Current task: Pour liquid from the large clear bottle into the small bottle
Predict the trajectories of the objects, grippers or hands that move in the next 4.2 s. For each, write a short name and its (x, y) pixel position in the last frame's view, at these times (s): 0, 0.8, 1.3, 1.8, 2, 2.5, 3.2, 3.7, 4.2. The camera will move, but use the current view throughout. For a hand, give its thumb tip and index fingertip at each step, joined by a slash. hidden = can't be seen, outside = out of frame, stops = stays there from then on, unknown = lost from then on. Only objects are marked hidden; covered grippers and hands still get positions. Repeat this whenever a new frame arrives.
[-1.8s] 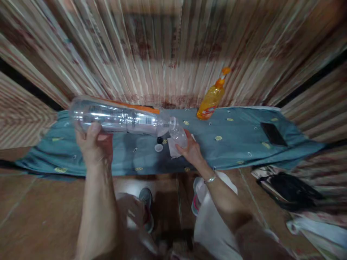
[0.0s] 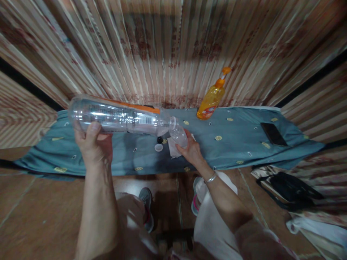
left hand: (108, 126)/(76, 95) (106, 125)/(77, 96) (107, 125)/(75, 95) (107, 125)/(78, 96) (107, 124)/(77, 97) (106, 127)/(83, 100) (107, 127)/(82, 99) (106, 126)/(75, 96) (107, 125)/(78, 98)

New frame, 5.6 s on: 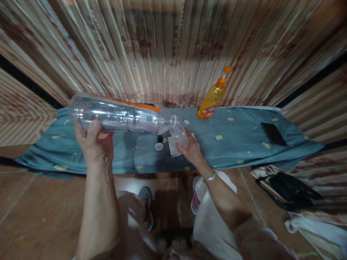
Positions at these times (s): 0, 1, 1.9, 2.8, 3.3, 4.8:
large clear plastic bottle with orange label: (120, 115) (136, 120) (135, 120) (133, 122) (143, 119) (137, 119)
small clear bottle with pink print: (179, 136) (179, 135) (201, 127) (182, 133) (196, 128) (186, 134)
left hand: (107, 123)/(83, 97) (111, 123)/(114, 124) (106, 125)/(112, 124) (104, 126)/(107, 125) (117, 120)/(120, 122) (117, 120)/(112, 117)
right hand: (177, 144)/(182, 129) (176, 144)/(182, 129) (191, 136)/(200, 130) (176, 143)/(183, 131) (187, 138)/(196, 129) (183, 143)/(190, 129)

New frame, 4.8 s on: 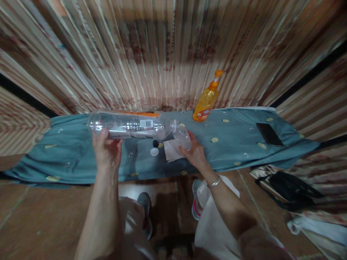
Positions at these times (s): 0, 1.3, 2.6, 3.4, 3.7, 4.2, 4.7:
large clear plastic bottle with orange label: (131, 126) (125, 124) (123, 123) stops
left hand: (109, 128)/(105, 125) (107, 129)/(92, 112) (108, 128)/(87, 109) (108, 127)/(84, 106) (109, 127)/(85, 105) stops

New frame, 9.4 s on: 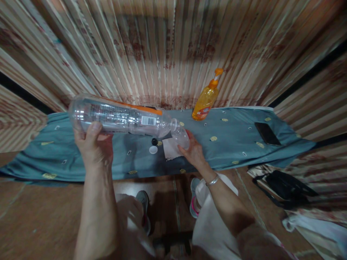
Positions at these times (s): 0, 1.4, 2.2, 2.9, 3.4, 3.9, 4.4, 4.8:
left hand: (108, 125)/(83, 99) (109, 124)/(82, 99) (108, 124)/(92, 106) (107, 125)/(94, 106) (107, 124)/(96, 112) (106, 124)/(94, 109) (106, 125)/(87, 105) (106, 125)/(89, 109)

